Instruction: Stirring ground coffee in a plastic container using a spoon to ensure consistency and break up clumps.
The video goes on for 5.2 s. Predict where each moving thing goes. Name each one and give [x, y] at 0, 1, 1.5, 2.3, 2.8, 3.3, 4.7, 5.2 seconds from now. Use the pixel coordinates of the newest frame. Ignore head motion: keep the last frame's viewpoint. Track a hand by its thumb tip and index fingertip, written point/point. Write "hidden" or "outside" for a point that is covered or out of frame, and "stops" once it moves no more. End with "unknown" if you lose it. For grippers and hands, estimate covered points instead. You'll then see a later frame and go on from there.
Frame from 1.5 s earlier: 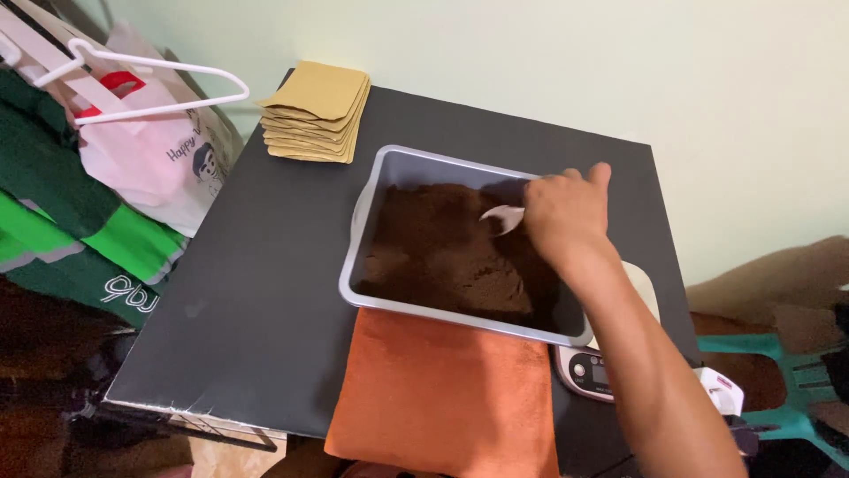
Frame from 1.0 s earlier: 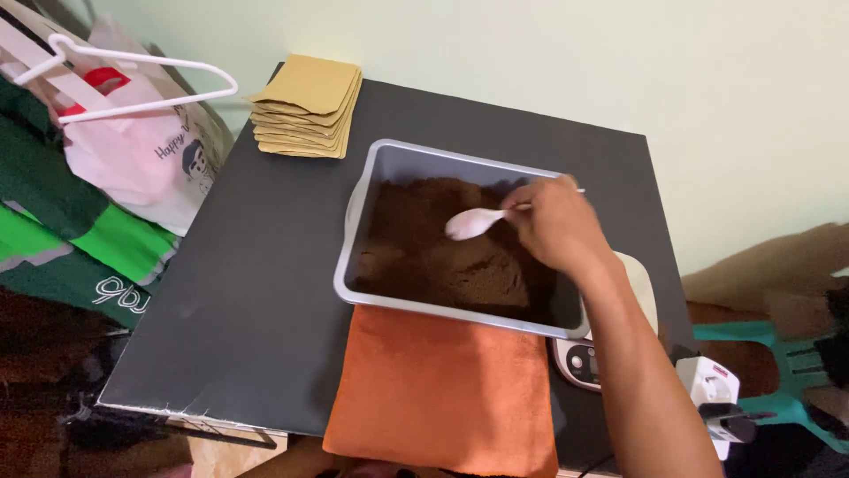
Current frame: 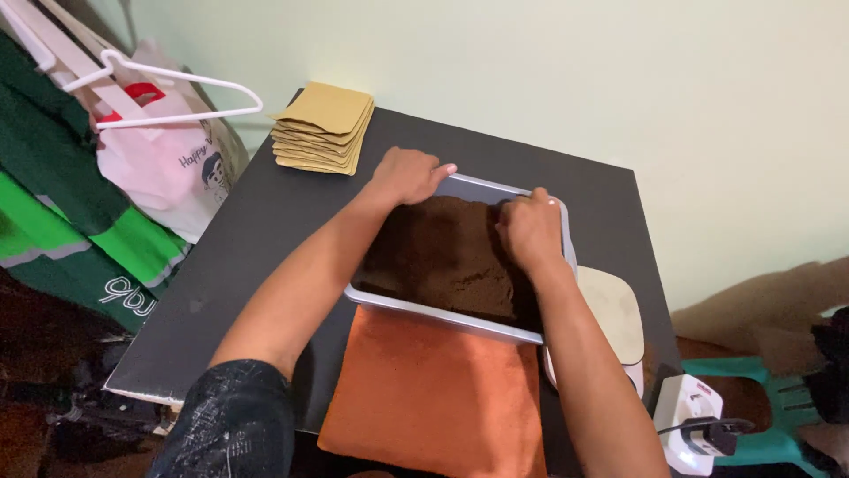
small white plastic spoon: [523, 212] [469, 227] [489, 212] [483, 232] [471, 223] [491, 224] [488, 258] [490, 255]
left hand: [452, 162]/[432, 168] [451, 163]/[427, 180] [446, 158]/[425, 180] [443, 169]/[422, 182] [446, 161]/[426, 181] stops
right hand: [507, 219]/[510, 219] [464, 226]/[472, 226] [474, 224]/[480, 222] [483, 222]/[483, 225] [467, 226]/[466, 225] [482, 221]/[481, 226] [511, 278]/[479, 260] unknown

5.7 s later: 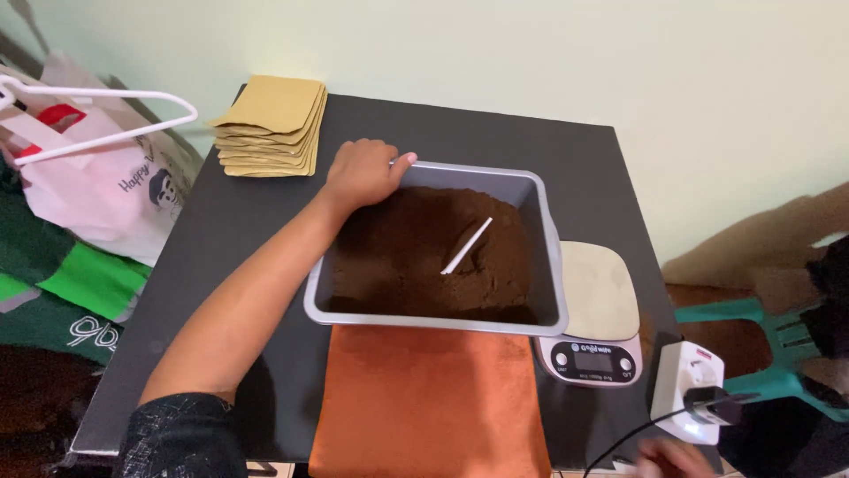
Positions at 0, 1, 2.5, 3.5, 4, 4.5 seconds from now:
small white plastic spoon: [466, 248] [452, 238] [453, 187] [484, 184] [485, 176] [450, 183]
left hand: [411, 157]/[390, 169] [410, 158]/[393, 167] [371, 138]/[377, 143] [374, 141]/[380, 148] [376, 140]/[381, 148] [369, 133]/[376, 140]

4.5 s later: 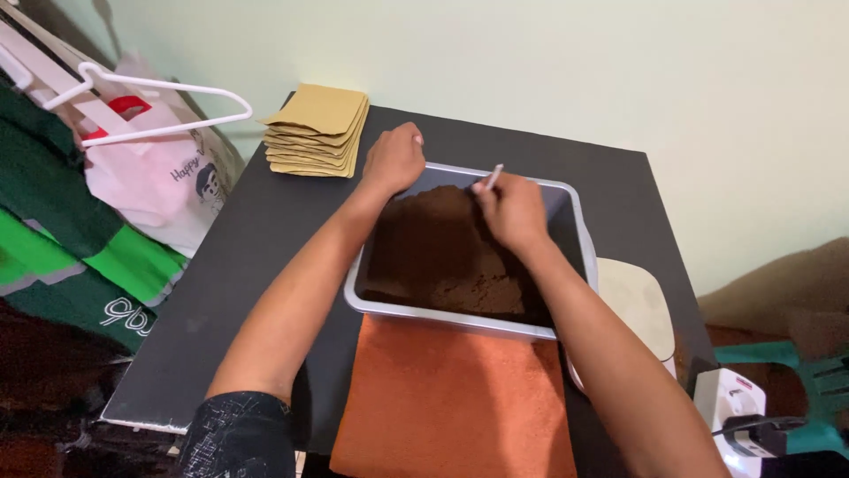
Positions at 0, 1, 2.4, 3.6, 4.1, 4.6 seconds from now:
small white plastic spoon: [488, 187] [446, 219] [411, 269] [503, 218] [483, 269] [486, 273]
left hand: [412, 135]/[418, 144] [424, 137]/[424, 152] [422, 145]/[423, 160] stops
right hand: [480, 187]/[480, 189] [440, 228]/[445, 232] [407, 272]/[409, 283] [506, 228]/[505, 227] [486, 271]/[476, 276] [474, 283]/[478, 290]

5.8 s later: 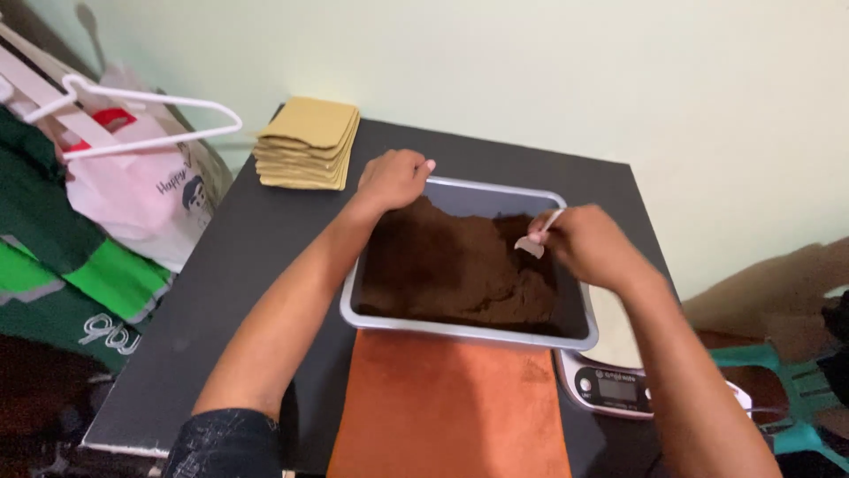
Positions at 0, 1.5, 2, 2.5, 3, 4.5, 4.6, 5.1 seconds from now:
small white plastic spoon: [543, 231] [462, 187] [429, 187] [548, 186] [452, 184] [526, 253] [538, 224] [541, 221]
left hand: [427, 165]/[421, 188] [395, 122]/[414, 144] [392, 120]/[411, 143] [398, 123]/[415, 148] [397, 121]/[414, 148] [397, 125]/[414, 149] stops
right hand: [533, 244]/[534, 244] [447, 189]/[449, 192] [421, 189]/[419, 187] [539, 190]/[542, 192] [453, 193]/[462, 196] [517, 257]/[517, 260] [531, 231]/[531, 233] [539, 236]/[549, 241]

